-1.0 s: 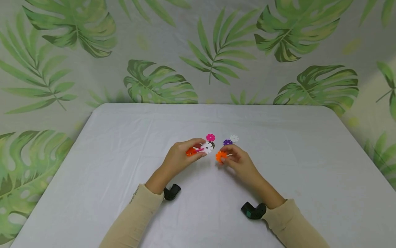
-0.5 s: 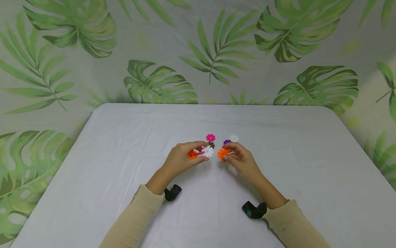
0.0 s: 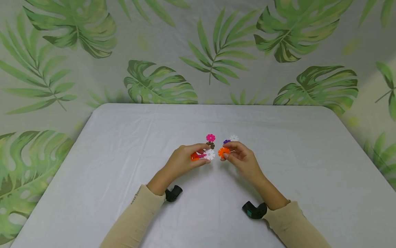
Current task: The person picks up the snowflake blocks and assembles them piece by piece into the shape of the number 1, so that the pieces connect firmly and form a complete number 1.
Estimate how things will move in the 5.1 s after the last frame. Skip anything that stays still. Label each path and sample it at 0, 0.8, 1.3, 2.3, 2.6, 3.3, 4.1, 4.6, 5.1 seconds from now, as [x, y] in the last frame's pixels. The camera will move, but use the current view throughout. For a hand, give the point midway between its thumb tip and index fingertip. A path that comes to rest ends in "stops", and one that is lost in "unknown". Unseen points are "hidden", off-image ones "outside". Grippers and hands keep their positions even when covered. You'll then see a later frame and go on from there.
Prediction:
orange snowflake block: [224, 153] [221, 155] [221, 156] [221, 158] [221, 158] [220, 156] [218, 157] [216, 157] [211, 152]

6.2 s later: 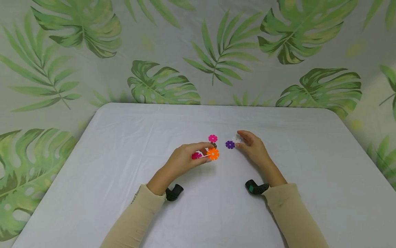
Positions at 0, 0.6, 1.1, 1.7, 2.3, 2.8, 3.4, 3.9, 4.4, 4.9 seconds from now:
white snowflake block: [236, 138] [237, 139] [239, 141] [240, 139] [236, 137] [233, 138] [228, 143] [225, 145] [223, 148] [221, 149]
right hand: [239, 137] [238, 139] [239, 140] [241, 138] [238, 135] [236, 136] [231, 142] [225, 146] [223, 148] [224, 151]

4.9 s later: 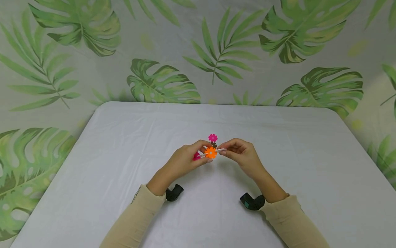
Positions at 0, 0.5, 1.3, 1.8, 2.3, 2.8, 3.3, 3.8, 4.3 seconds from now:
white snowflake block: [222, 149] [221, 152] [221, 154] [220, 154] [218, 150] [214, 148] stops
right hand: [224, 151] [225, 153] [224, 154] [223, 154] [223, 151] [226, 143] [231, 140] [232, 143] [231, 144]

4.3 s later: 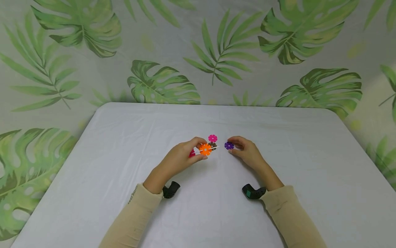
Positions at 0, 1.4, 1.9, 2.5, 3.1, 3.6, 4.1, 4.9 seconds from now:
purple snowflake block: [229, 145] [231, 147] [233, 144] [232, 142] [228, 142] [224, 143] [220, 148] [221, 149]

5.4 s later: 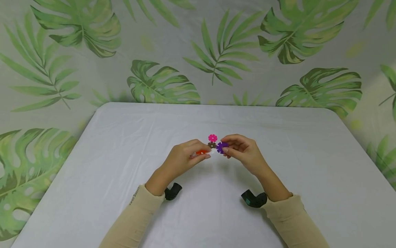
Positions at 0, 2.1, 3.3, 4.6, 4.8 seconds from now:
multicolored chain of snowflake blocks: [194, 155] [193, 155] [190, 153] [184, 148] [183, 147]
orange snowflake block: [201, 152] [199, 152] [195, 149] [188, 145] [187, 145]
white snowflake block: [211, 150] [207, 151] [202, 148] [195, 144] [194, 143]
purple snowflake block: [222, 147] [215, 149] [210, 146] [203, 142] [202, 141]
left hand: [212, 154] [212, 151] [210, 147] [204, 142] [203, 141]
right hand: [225, 146] [220, 148] [222, 142] [217, 143] [216, 144]

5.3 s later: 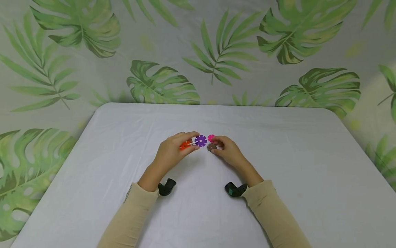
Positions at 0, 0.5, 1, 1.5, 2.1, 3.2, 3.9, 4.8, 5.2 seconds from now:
multicolored chain of snowflake blocks: [182, 147] [182, 148] [184, 149] [185, 150] [186, 151] [187, 152] [188, 153] stops
orange snowflake block: [186, 145] [186, 145] [187, 147] [189, 147] [190, 149] [190, 150] [190, 152] stops
purple snowflake block: [200, 141] [201, 142] [202, 144] [203, 144] [204, 144] [203, 146] [203, 147] [201, 148] [200, 149]
brown snowflake block: [212, 147] [213, 145] [215, 139] [217, 138] [215, 142] [212, 144] [211, 144] [209, 146] [208, 147]
left hand: [202, 141] [202, 141] [205, 143] [206, 144] [207, 145] stops
right hand: [214, 145] [214, 145] [218, 138] [220, 138] [218, 142] [217, 144] [216, 145] stops

